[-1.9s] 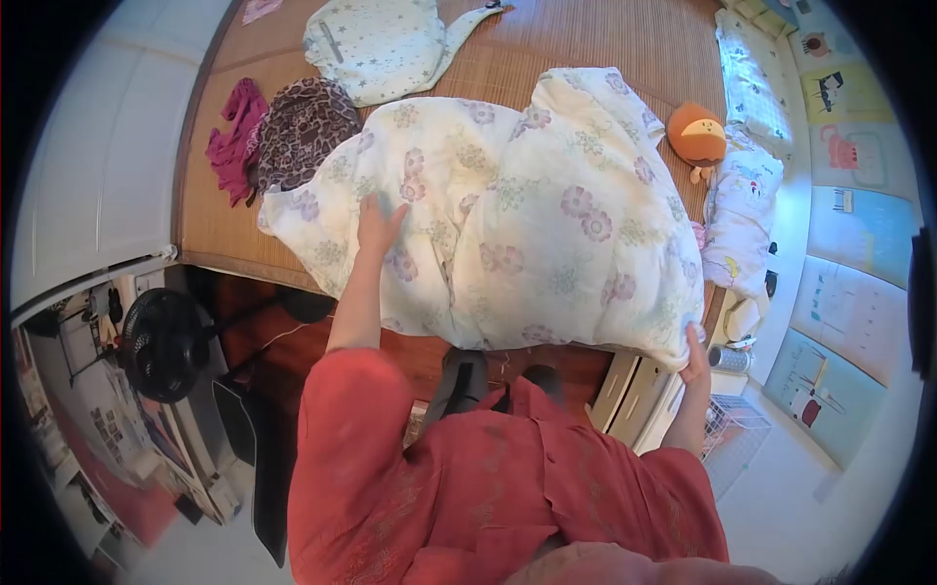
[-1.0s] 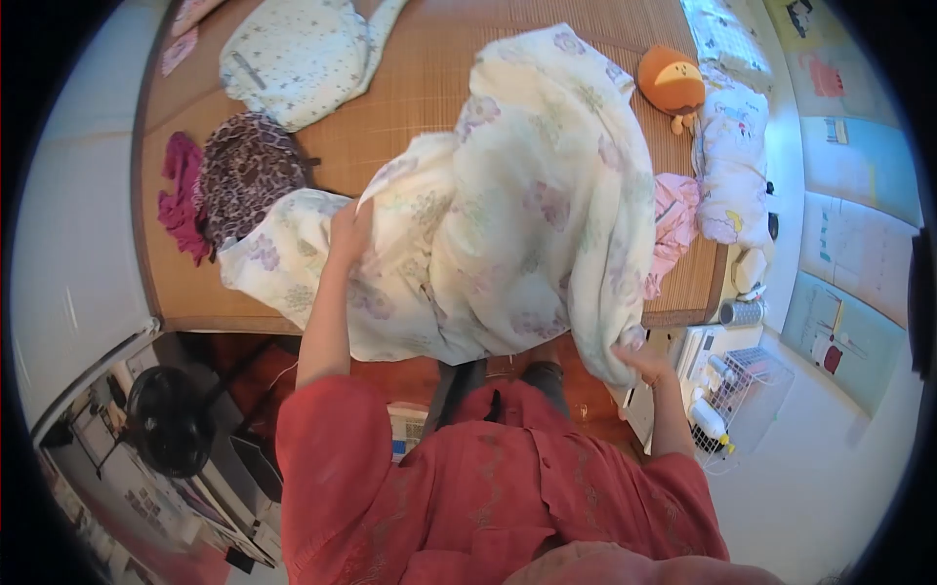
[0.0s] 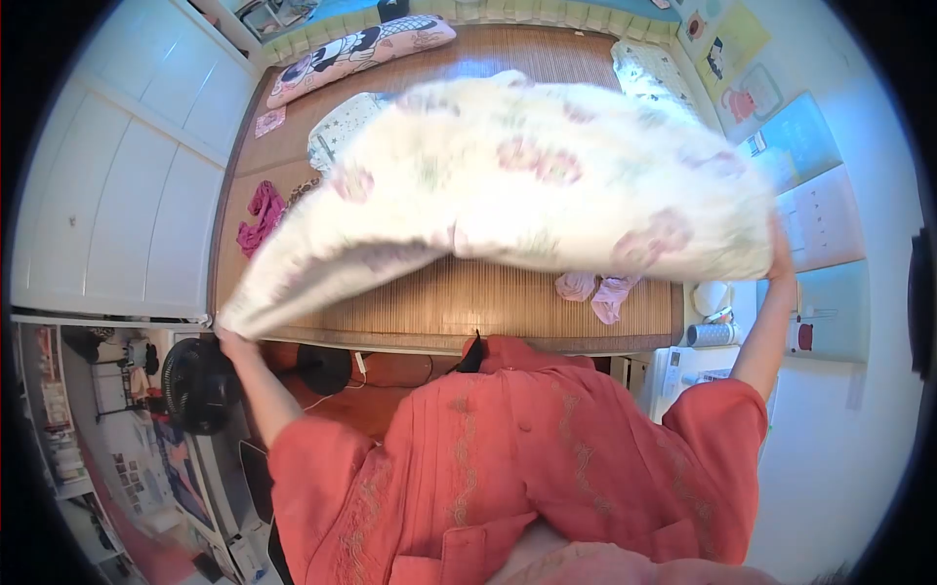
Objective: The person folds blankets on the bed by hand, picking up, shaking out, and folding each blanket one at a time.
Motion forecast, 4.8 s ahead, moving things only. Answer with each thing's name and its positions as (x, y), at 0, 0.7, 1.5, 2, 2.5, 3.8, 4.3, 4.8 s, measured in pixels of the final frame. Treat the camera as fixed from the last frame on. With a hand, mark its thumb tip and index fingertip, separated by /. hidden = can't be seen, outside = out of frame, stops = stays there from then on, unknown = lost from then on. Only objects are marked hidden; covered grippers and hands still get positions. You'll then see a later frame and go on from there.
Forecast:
white floral blanket: (512, 183) (476, 257) (484, 252) (485, 98) (479, 255) (531, 266) (512, 296) (525, 296)
left hand: (224, 312)/(230, 309) (399, 382)/(400, 375) (383, 275)/(386, 275) (116, 203)/(126, 183) (220, 338)/(223, 328) (195, 253)/(203, 248) (202, 232)/(212, 229) (471, 233)/(459, 185)
right hand: (770, 213)/(752, 206) (598, 341)/(589, 347) (621, 265)/(617, 269) (877, 167)/(875, 159) (736, 242)/(730, 245) (828, 307)/(822, 289) (840, 321)/(836, 305) (604, 199)/(615, 183)

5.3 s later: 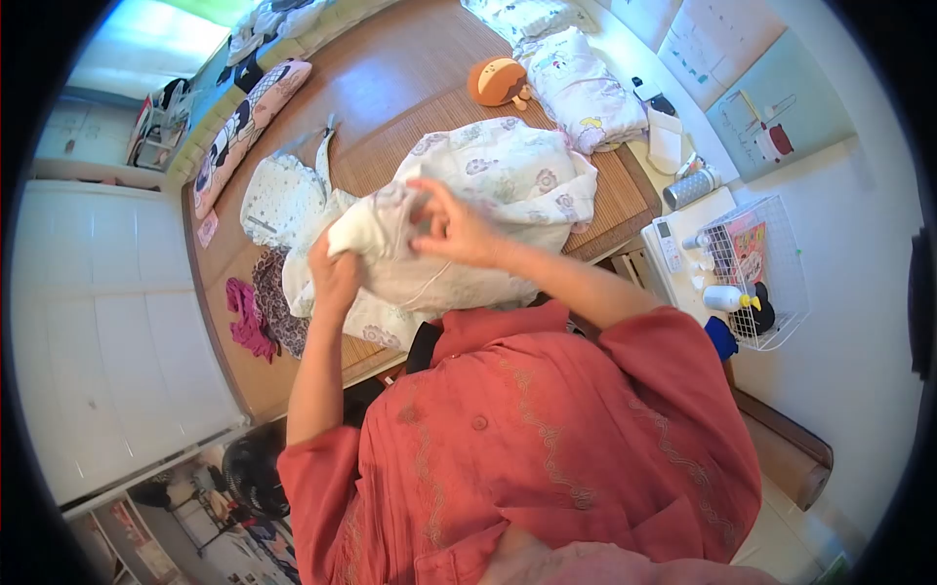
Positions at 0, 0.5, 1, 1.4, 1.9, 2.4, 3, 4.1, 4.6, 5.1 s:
white floral blanket: (447, 219) (398, 228) (381, 255) (389, 225) (367, 270) (357, 296) (220, 162) (431, 223) (441, 207) (443, 206)
left hand: (351, 242)/(354, 219) (214, 288)/(208, 264) (173, 333)/(171, 313) (198, 378)/(192, 355) (246, 471)/(235, 464) (228, 465)/(235, 458) (121, 335)/(106, 342) (393, 204)/(392, 209) (404, 234)/(408, 230) (427, 266)/(445, 268)
right hand: (423, 245)/(415, 186) (497, 174)/(500, 142) (453, 262)/(444, 254) (548, 166)/(542, 160) (449, 200)/(446, 198) (432, 238)/(433, 235) outside (496, 238)/(502, 217) (486, 215)/(479, 201) (468, 246)/(467, 240)

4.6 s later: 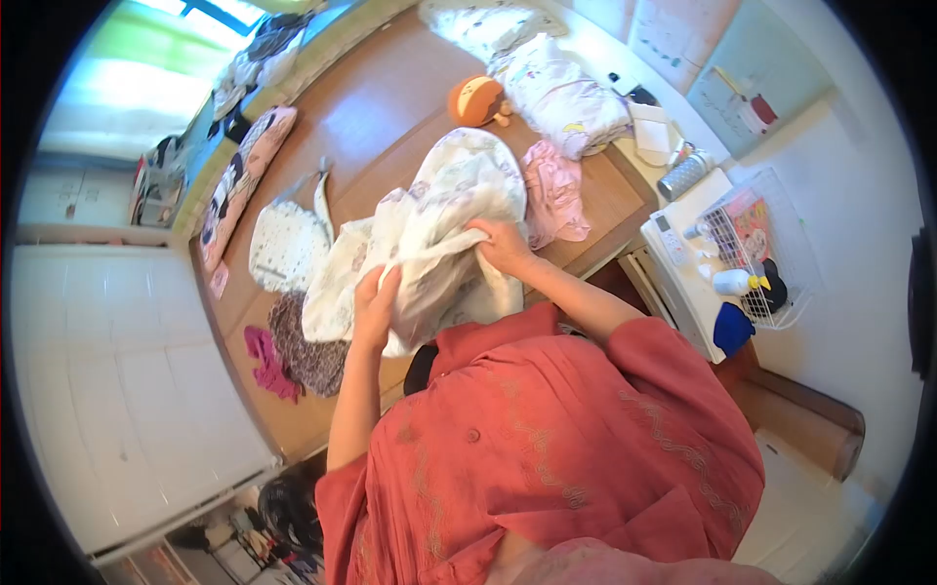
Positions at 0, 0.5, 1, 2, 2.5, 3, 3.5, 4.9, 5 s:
white floral blanket: (432, 241) (433, 240) (444, 235) (467, 244) (453, 241) (407, 256) (363, 286) (364, 272) (374, 273)
left hand: (398, 274)/(402, 269) (427, 300)/(446, 299) (433, 250)/(446, 251) (474, 291)/(477, 284) (430, 279)/(447, 273) (423, 318)/(442, 286) (388, 341)/(400, 304) (218, 316)/(210, 315) (231, 320)/(225, 315)
right hand: (478, 242)/(470, 229) (461, 277)/(460, 271) (444, 275)/(449, 267) (488, 243)/(482, 232) (453, 278)/(444, 275) (426, 298)/(414, 288) (404, 300)/(390, 288) outside/(680, 9) outside/(671, 6)

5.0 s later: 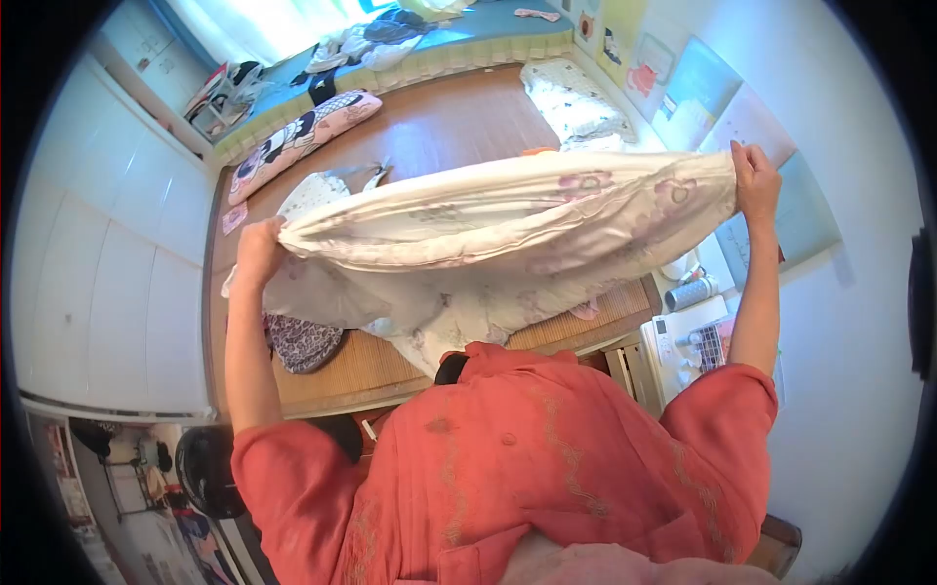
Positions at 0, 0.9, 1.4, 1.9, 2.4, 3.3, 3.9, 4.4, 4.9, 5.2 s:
white floral blanket: (483, 249) (463, 309) (457, 296) (461, 311) (416, 110) (421, 208) (423, 216) (413, 214) (378, 239) (326, 306)
left hand: (286, 235)/(283, 228) (333, 411)/(332, 413) (394, 342)/(373, 323) (415, 394)/(411, 386) (271, 76)/(265, 87) (281, 321)/(267, 326) (408, 301)/(386, 260) (443, 305)/(440, 300) (355, 337)/(355, 324) (349, 344)/(350, 330)
right hand: (741, 144)/(743, 154) (623, 299)/(631, 296) (559, 280)/(562, 254) (562, 332)/(567, 332) outside (615, 184)/(626, 191) (480, 265)/(483, 256) (463, 298)/(447, 276) (417, 308)/(401, 282) (398, 295)/(388, 270)

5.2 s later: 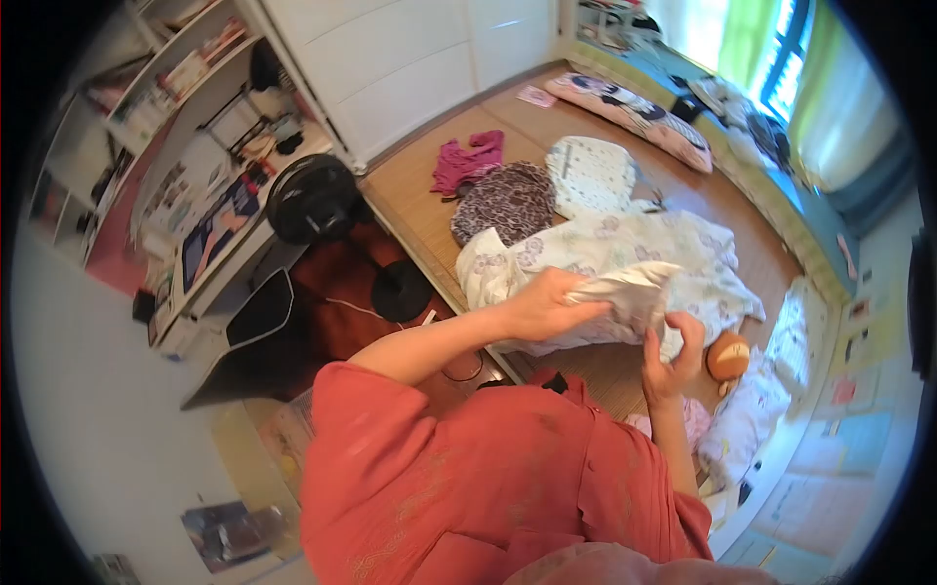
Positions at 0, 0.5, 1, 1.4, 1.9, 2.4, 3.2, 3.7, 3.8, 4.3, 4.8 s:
white floral blanket: (615, 271) (550, 257) (548, 261) (553, 254) (597, 275) (584, 274) (570, 280) (575, 297) (607, 291) (646, 310) (634, 305)
left hand: (598, 312)/(605, 304) (606, 317)/(612, 308) (603, 315)/(604, 312) (590, 318)/(598, 311) (550, 307)/(563, 291) (538, 323)/(556, 303) (494, 213)/(507, 202) (582, 330)/(602, 270) (589, 357)/(611, 313) (583, 360)/(579, 349) (581, 323)/(591, 314)
right hand: (651, 330)/(676, 315) (633, 322)/(643, 309) (619, 335)/(624, 325) (672, 356)/(667, 352) (665, 373)/(666, 354) (693, 347)/(690, 329) (737, 365)/(739, 360) (583, 330)/(590, 323) (576, 333)/(583, 324) (603, 364)/(603, 352) (656, 347)/(667, 335)

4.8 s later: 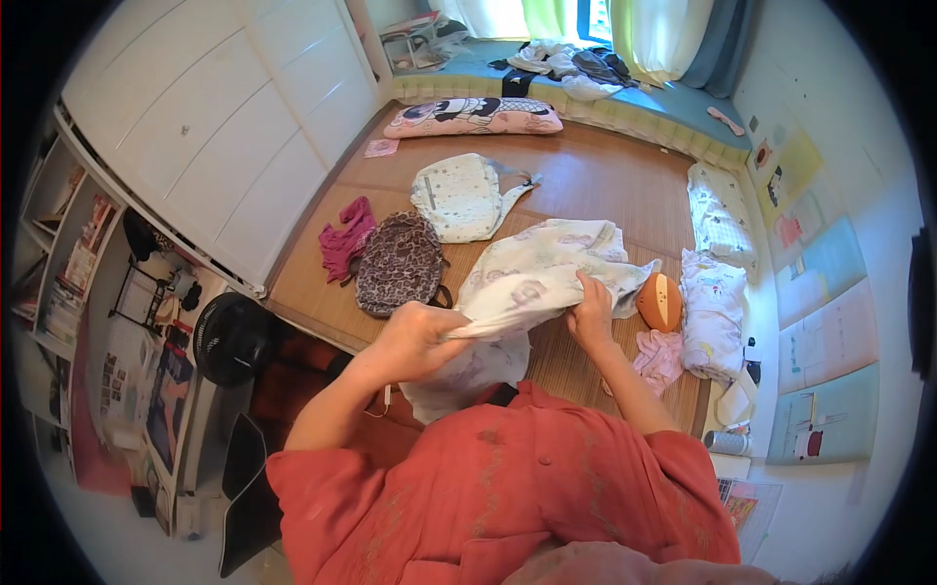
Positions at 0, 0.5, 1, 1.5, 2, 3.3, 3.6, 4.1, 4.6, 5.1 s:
white floral blanket: (520, 292) (499, 292) (518, 270) (513, 298) (533, 305) (573, 328) (555, 333) (609, 329) (580, 334) (584, 347)
left hand: (465, 339)/(471, 327) (417, 323)/(425, 312) (364, 263)/(356, 251) (399, 211)/(391, 202) (498, 285)/(496, 237) (575, 299)/(560, 291) (564, 306)/(553, 296) (542, 292)/(523, 284) (513, 260)/(494, 258) (528, 283)/(513, 276)
right hand: (571, 313)/(575, 297) (576, 314)/(574, 309) (724, 226)/(724, 205) (665, 308)/(659, 299) (588, 298)/(586, 305) (579, 370)/(591, 368) (575, 367)/(584, 367) (732, 319)/(729, 315) (671, 396)/(674, 380) (684, 398)/(683, 393)

